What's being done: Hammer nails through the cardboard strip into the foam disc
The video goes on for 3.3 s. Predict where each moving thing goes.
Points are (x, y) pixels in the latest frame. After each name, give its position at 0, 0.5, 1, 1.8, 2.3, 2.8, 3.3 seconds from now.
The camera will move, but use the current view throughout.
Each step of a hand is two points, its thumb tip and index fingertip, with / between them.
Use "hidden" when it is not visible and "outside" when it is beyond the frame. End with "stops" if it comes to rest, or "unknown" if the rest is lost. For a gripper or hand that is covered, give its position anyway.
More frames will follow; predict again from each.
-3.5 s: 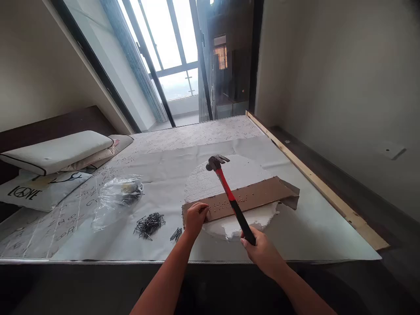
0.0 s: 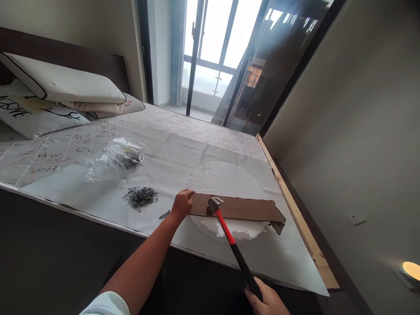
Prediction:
red and black claw hammer: (233, 245) (239, 224) (245, 218) (242, 218) stops
small metal nail: hidden hidden hidden (167, 216) (170, 205) (212, 205) (216, 204)
left hand: (189, 195)/(196, 192) (164, 213)/(165, 213) (167, 220)/(168, 218) (166, 222)/(164, 221) (167, 210)/(168, 209) (213, 204)/(213, 205) (216, 205)/(218, 206)
right hand: (243, 286)/(244, 295) (240, 263)/(242, 276) (245, 254)/(243, 260) (242, 257)/(244, 263) stops

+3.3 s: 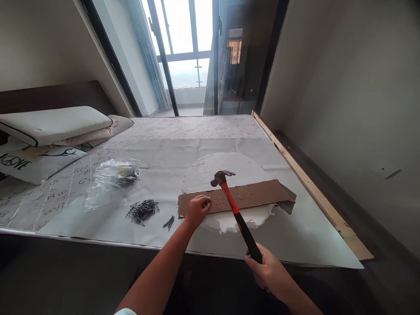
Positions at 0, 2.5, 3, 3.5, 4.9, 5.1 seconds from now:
red and black claw hammer: (236, 214) hidden hidden (235, 231) (238, 214) (237, 214)
small metal nail: hidden hidden hidden hidden (165, 213) (171, 198)
left hand: (210, 203)/(212, 204) (208, 211)/(210, 214) (179, 197)/(185, 192) (163, 213)/(167, 211) (164, 214)/(165, 214) (171, 198)/(171, 196)

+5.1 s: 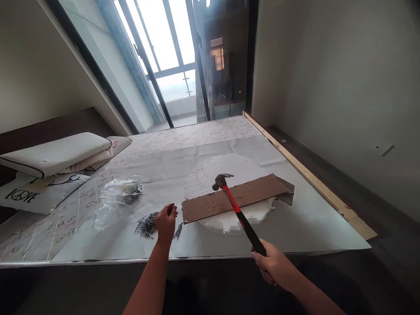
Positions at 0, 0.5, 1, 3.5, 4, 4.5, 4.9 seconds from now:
red and black claw hammer: (238, 213) (243, 213) (242, 214) hidden hidden (240, 202) (248, 203)
small metal nail: (175, 207) (217, 204) (217, 203) (212, 206) hidden hidden hidden
left hand: (175, 207)/(175, 205) (216, 204)/(217, 205) (217, 203)/(219, 205) (209, 207)/(214, 203) (170, 212)/(174, 206) unknown

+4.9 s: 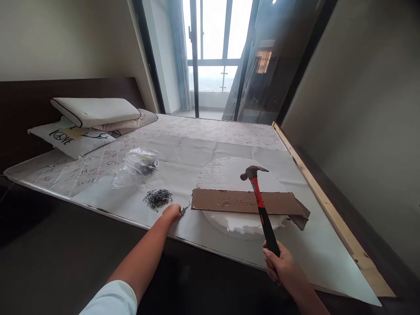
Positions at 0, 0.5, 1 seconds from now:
small metal nail: hidden (190, 197) (232, 197)
left hand: (179, 218)/(179, 217) (189, 196)/(190, 197) (230, 198)/(233, 197)

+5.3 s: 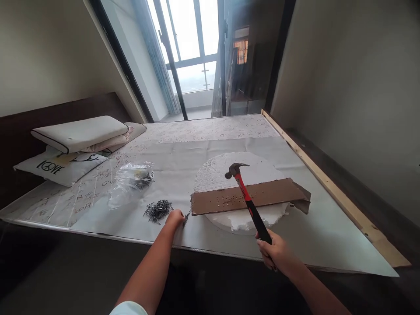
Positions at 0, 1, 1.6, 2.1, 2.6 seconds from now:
red and black claw hammer: (249, 202) (246, 203) (248, 199) (258, 198) (255, 200)
small metal nail: hidden (186, 215) (201, 196) (234, 196) (235, 196)
left hand: (183, 220)/(184, 221) (185, 216)/(184, 216) (201, 194)/(202, 195) (234, 196)/(235, 197) (235, 197)/(237, 198)
right hand: (256, 240)/(258, 239) (255, 241)/(258, 239) (258, 238)/(260, 235) (268, 236)/(268, 235) (266, 239)/(267, 238)

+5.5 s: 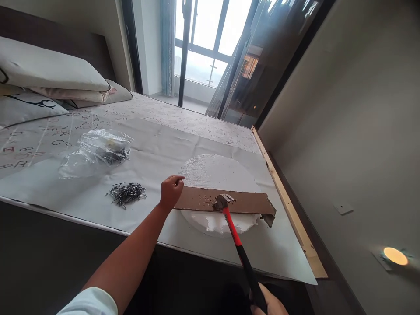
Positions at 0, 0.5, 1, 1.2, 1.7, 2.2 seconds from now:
red and black claw hammer: hidden (239, 204) (244, 212) (241, 209) (244, 207) (248, 207)
small metal nail: hidden hidden hidden (155, 190) (213, 194) (223, 200)
left hand: (180, 181)/(186, 178) (153, 209)/(153, 207) (157, 210)/(155, 208) (156, 194)/(155, 194) (215, 195)/(214, 195) (223, 199)/(223, 200)

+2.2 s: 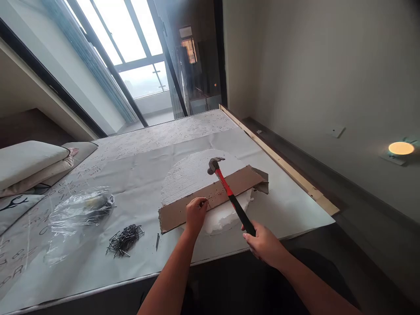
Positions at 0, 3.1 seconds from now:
red and black claw hammer: (231, 196) (219, 208)
right hand: (243, 234)/(242, 231) (227, 247)/(232, 242)

